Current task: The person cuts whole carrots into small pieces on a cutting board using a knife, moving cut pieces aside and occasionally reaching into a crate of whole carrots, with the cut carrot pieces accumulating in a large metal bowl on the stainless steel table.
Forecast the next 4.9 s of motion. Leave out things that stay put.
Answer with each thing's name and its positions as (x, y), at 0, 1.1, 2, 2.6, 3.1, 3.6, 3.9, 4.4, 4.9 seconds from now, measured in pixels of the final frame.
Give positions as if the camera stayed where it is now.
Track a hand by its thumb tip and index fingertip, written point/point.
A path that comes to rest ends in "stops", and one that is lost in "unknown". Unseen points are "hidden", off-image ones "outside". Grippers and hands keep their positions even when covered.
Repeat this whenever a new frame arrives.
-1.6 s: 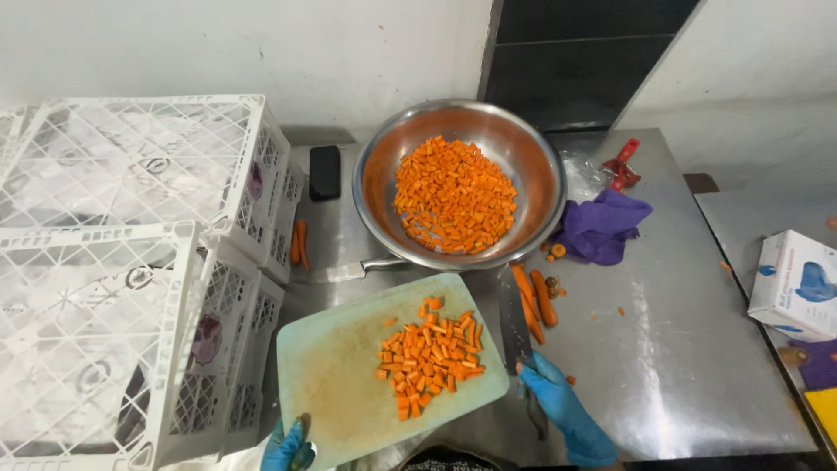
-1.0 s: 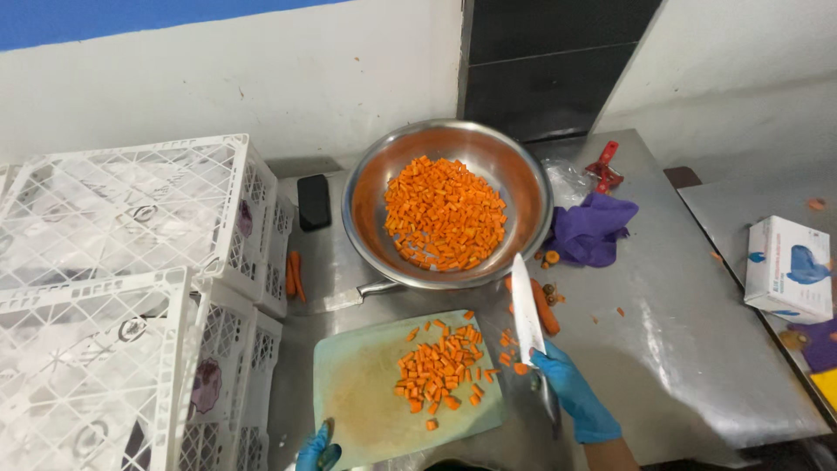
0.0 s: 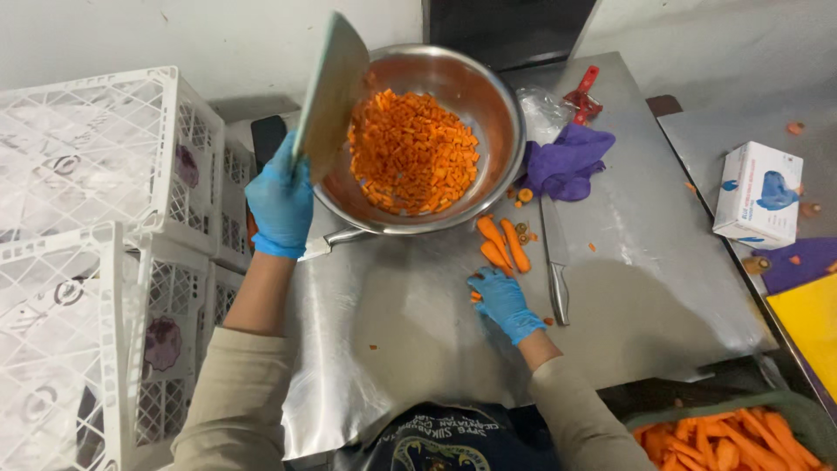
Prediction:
green cutting board: (330, 98) (369, 351) (369, 342) stops
large steel chef's knife: (552, 262) (552, 262) (552, 262) (552, 262) (552, 262) (552, 262) (552, 262) (552, 262) (529, 277)
peeled carrot: (496, 258) (496, 258) (496, 258) (496, 258) (496, 258) (496, 258) (493, 250) (404, 311) (290, 372)
left hand: (303, 156)/(291, 130) (299, 394)/(281, 380) (444, 300)/(441, 290) (473, 269)/(479, 260) (457, 285)/(466, 276) (464, 273)/(476, 258) (440, 215)/(453, 183) (419, 305)/(407, 284) (317, 367)/(276, 356)
right hand: (472, 302)/(465, 277) (465, 288)/(464, 286) (491, 278)/(495, 276) (528, 140)/(532, 126) (554, 170)/(560, 154) (511, 353)/(516, 353) (489, 254)/(501, 244) (451, 312)/(454, 299) (530, 304)/(543, 287)

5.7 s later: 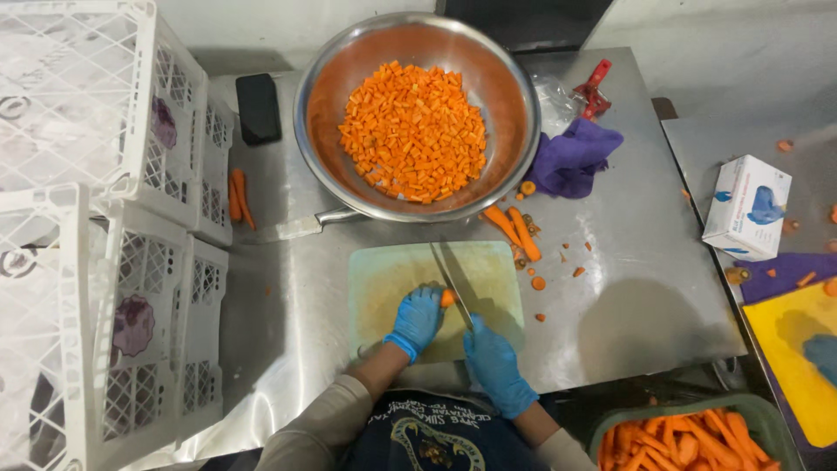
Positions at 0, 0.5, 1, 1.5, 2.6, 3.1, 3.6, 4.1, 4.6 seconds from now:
large steel chef's knife: (460, 304) (453, 291) (455, 275) (479, 281) (509, 336) (508, 343) (813, 420) outside (468, 313)
peeled carrot: (443, 300) (444, 302) (443, 304) (441, 298) (429, 312) (427, 312) (427, 313) (428, 314) (432, 318)
left hand: (450, 303)/(449, 280) (449, 308)/(445, 284) (446, 306)/(442, 285) (448, 305)/(442, 284) (426, 317)/(428, 303) (430, 311)/(432, 297) unknown
right hand: (464, 330)/(471, 313) (470, 332)/(472, 316) (455, 315)/(456, 304) (462, 313)/(467, 303) (470, 340)/(472, 333) (465, 344)/(470, 337) (628, 348)/(621, 341) (655, 365)/(661, 350) (476, 338)/(479, 319)

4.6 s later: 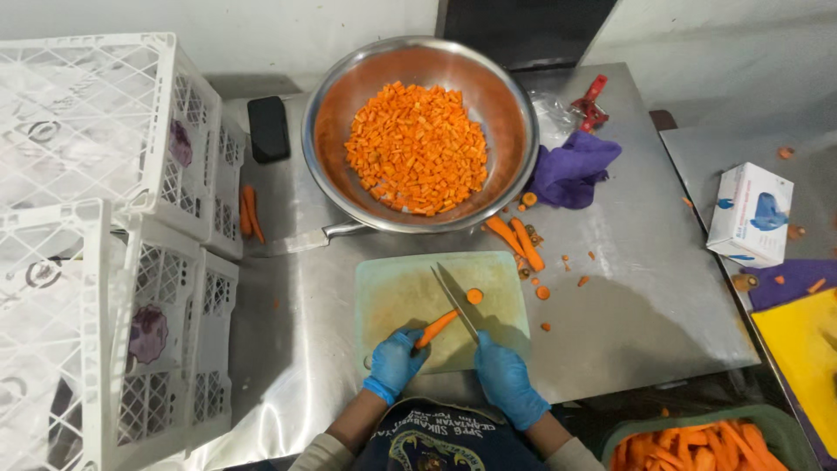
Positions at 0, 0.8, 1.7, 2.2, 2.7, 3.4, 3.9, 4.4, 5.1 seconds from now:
large steel chef's knife: (466, 318) (473, 311) (442, 321) (448, 328) (444, 327) (430, 307) (433, 288) (435, 268) (432, 304)
peeled carrot: (435, 328) (427, 326) (421, 328) (427, 327) (432, 326) (427, 325) (412, 306) (397, 289) (411, 301)
left hand: (428, 346)/(424, 331) (440, 330)/(430, 318) (421, 322)/(417, 296) (442, 311)/(446, 278) (440, 316)/(438, 278) (439, 332)/(430, 316) (435, 300)/(435, 294) (435, 295)/(429, 274) (431, 313)/(412, 285)
right hand: (480, 348)/(482, 330) (485, 342)/(488, 329) (468, 353)/(468, 347) (468, 351)/(464, 333) (463, 347)/(458, 331) (459, 339)/(454, 321) unknown

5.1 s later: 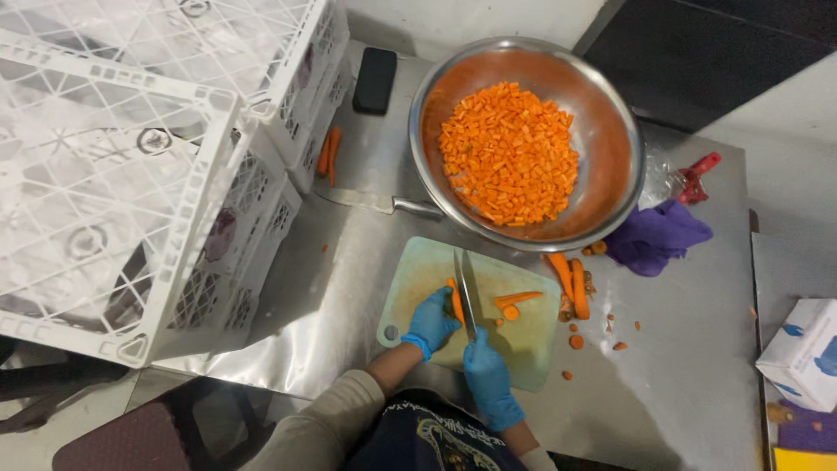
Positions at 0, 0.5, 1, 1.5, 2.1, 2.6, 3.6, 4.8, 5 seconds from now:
large steel chef's knife: (467, 311) (464, 306) (463, 309) (463, 308) (488, 379) (519, 333) (505, 324) (509, 322) (507, 313)
peeled carrot: (456, 302) (456, 302) (459, 309) (463, 309) (468, 301) (468, 301) (468, 301) (464, 304) (476, 283)
lengthwise carrot half: (518, 298) (518, 298) (518, 298) (518, 298) (505, 272) (503, 324) (502, 325) (498, 317) (498, 318)
left hand: (462, 319)/(454, 285) (461, 324)/(450, 287) (459, 292)/(467, 261) (457, 293)/(468, 262) (499, 280)/(507, 254) (491, 354)/(498, 331) (497, 347)/(501, 302) (470, 316)/(456, 273) (487, 328)/(483, 286)
right hand: (470, 343)/(475, 342) (466, 339)/(470, 329) (464, 333)/(474, 309) (461, 331)/(469, 311) (497, 412)/(500, 400) (517, 355)/(526, 346) (503, 354)/(510, 345) (504, 347)/(517, 331) (508, 329)/(516, 317)

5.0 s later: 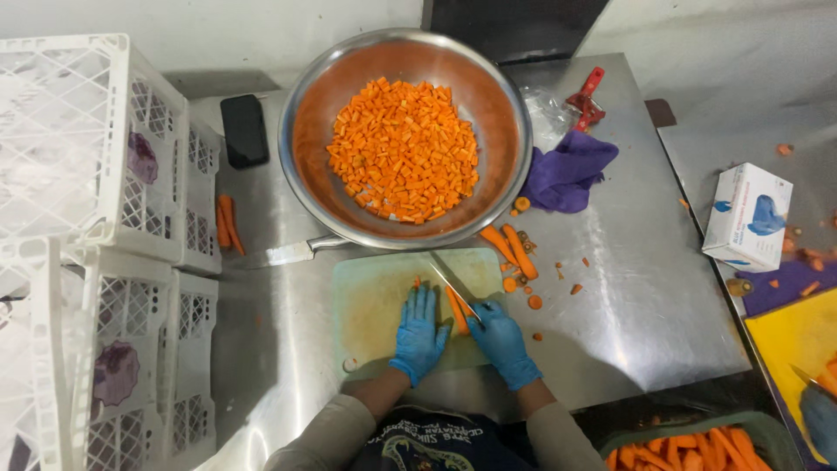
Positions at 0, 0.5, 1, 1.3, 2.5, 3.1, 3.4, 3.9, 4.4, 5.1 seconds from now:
large steel chef's knife: (462, 301) (449, 307) (475, 328) (497, 317) (461, 303) (463, 310) (455, 306) (469, 305) (454, 315) (453, 324)
peeled carrot: (417, 288) (426, 299) (361, 295) (356, 304) stops
peeled carrot: (498, 243) (498, 243) (498, 243) (498, 243) (429, 330) (442, 324) stops
lengthwise carrot half: (456, 309) (435, 307) hidden hidden hidden hidden hidden hidden hidden hidden
left hand: (450, 322)/(431, 284) (448, 332)/(439, 291) (383, 323)/(384, 303) (410, 319)/(415, 291) (438, 339)/(449, 327) (441, 333)/(438, 315) (442, 331)/(437, 313) (444, 329)/(442, 313) (446, 329)/(451, 308) (444, 320)/(454, 287)
right hand: (468, 315)/(472, 300) (449, 322)/(452, 307) (482, 355)/(483, 338) (501, 339)/(504, 331) (465, 337)/(471, 314) (479, 340)/(478, 330) (467, 335)/(467, 326) (473, 329)/(477, 321) (470, 356)/(472, 343) (474, 358)/(474, 335)

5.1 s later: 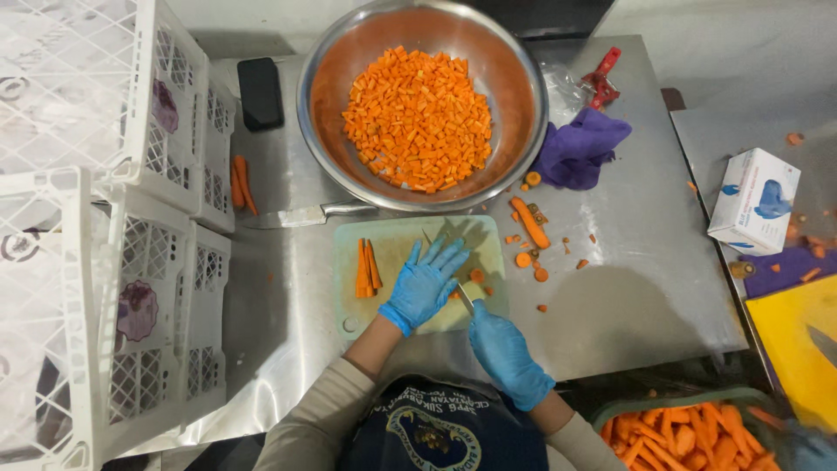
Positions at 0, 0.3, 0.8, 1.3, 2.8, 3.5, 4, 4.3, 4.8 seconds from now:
large steel chef's knife: (460, 292) (461, 291) (455, 288) (452, 284) (440, 276) (425, 272) (469, 277) (496, 294) (492, 293)
peeled carrot: (452, 293) (454, 293) (451, 293) (453, 288) (429, 282) (424, 282) (427, 274) (390, 274) (382, 267)
left hand: (453, 286)/(464, 253) (453, 284)/(463, 255) (450, 279)/(456, 252) (447, 282)/(445, 246) (441, 294)/(421, 269) (434, 295)/(421, 268) (440, 290)/(449, 267) (394, 275)/(407, 262) (462, 271)/(482, 261)
right hand: (480, 325)/(480, 304) (478, 323)/(478, 304) (473, 313)/(470, 300) (467, 308)/(466, 291) (450, 300)/(453, 300) (435, 295)/(437, 278) (475, 305)/(481, 299) (494, 323)/(504, 319) (494, 318)/(501, 303)

